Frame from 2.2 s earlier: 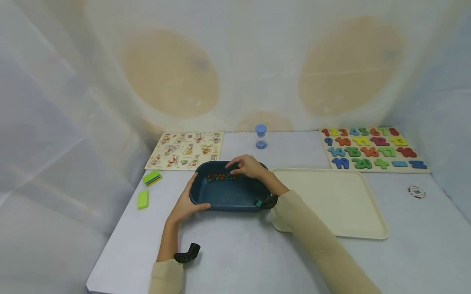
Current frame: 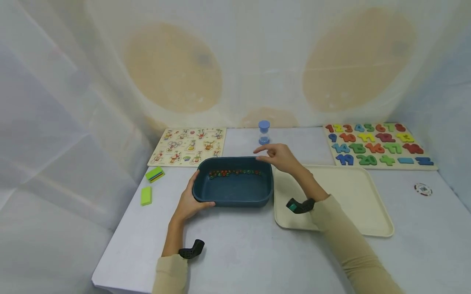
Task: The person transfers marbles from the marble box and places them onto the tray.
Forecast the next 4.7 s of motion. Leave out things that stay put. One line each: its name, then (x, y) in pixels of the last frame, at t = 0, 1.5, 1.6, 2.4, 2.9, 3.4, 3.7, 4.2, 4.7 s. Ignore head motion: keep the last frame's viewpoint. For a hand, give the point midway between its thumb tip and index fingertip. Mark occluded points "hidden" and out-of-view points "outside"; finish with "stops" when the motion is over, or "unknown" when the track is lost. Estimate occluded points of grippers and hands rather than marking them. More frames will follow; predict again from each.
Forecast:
green glass marble: hidden (279, 161) (297, 166) (319, 188) stops
green glass marble: hidden hidden hidden hidden hidden (235, 170) (252, 158) (315, 176) hidden
right hand: (257, 156) (279, 161) (297, 166) (258, 159) (234, 170) (234, 170) (254, 160) (317, 175) (258, 158)

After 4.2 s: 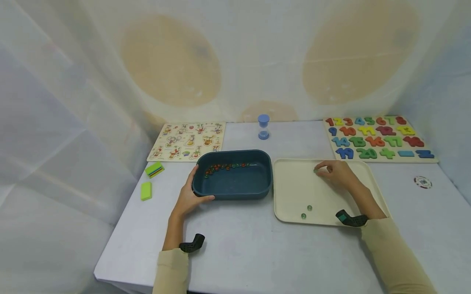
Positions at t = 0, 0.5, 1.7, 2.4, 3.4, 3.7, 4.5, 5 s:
green glass marble: (315, 171) hidden hidden (294, 211) stops
red glass marble: hidden hidden (241, 159) (317, 175) (285, 212) stops
green glass marble: hidden hidden hidden hidden hidden (232, 163) (316, 173) (313, 179)
right hand: (316, 170) (257, 153) (242, 161) (316, 175) (231, 166) (232, 165) (316, 174) (260, 156)

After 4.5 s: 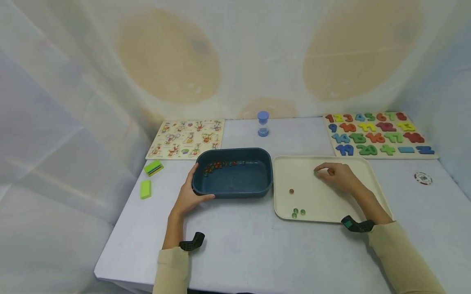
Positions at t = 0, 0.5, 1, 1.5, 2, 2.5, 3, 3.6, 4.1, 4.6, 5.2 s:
green glass marble: (316, 171) (308, 188) (299, 207) stops
red glass marble: hidden hidden (233, 165) (237, 158) (317, 172) (337, 193) (362, 218) stops
green glass marble: hidden hidden hidden hidden hidden hidden hidden (224, 165) (264, 149) (288, 160) (314, 173)
right hand: (316, 172) (260, 154) (234, 165) (241, 159) (316, 172) (279, 158) (228, 160) (225, 165) (264, 149) (307, 165) (234, 157)

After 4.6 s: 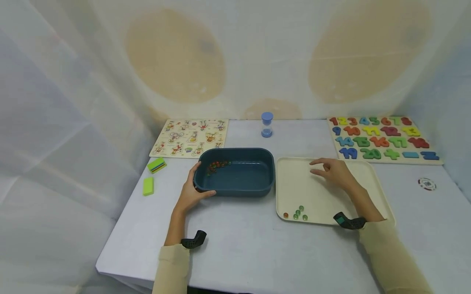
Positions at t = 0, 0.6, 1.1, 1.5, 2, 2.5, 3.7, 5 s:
green glass marble: (282, 174) (300, 205) stops
green glass marble: hidden hidden (233, 163) (244, 155) (317, 172) hidden (306, 215) (306, 215)
red glass marble: hidden hidden hidden hidden hidden hidden (237, 157) (309, 211)
right hand: (310, 167) (237, 157) (234, 163) (246, 156) (317, 172) (278, 153) (239, 158) (237, 152)

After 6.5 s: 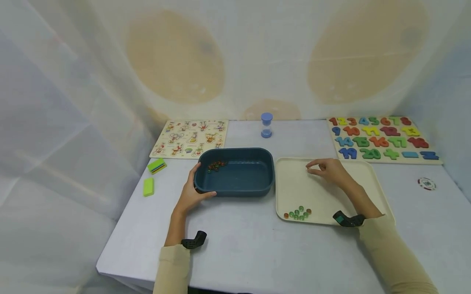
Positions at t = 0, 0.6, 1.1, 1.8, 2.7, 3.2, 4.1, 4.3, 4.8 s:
red glass marble: (308, 170) (292, 210) stops
red-green glass marble: hidden hidden hidden (233, 155) (318, 185) stops
red glass marble: hidden hidden hidden hidden hidden hidden (223, 163) (232, 154) (309, 176)
right hand: (308, 169) (269, 146) (228, 160) (234, 155) (319, 172) (247, 148) (224, 162) (234, 155) (309, 176)

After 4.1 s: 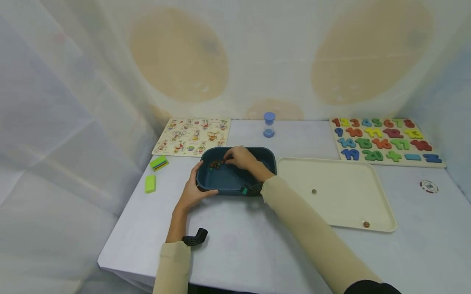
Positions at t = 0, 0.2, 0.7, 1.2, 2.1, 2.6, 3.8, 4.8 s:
red glass marble: (225, 162) (234, 153) (311, 176) (316, 187) stops
red glass marble: hidden hidden hidden hidden (233, 162) (250, 150) hidden hidden
right hand: (226, 161) (236, 154) (310, 176) (299, 165) (233, 162) (252, 150) (259, 150) (230, 159)

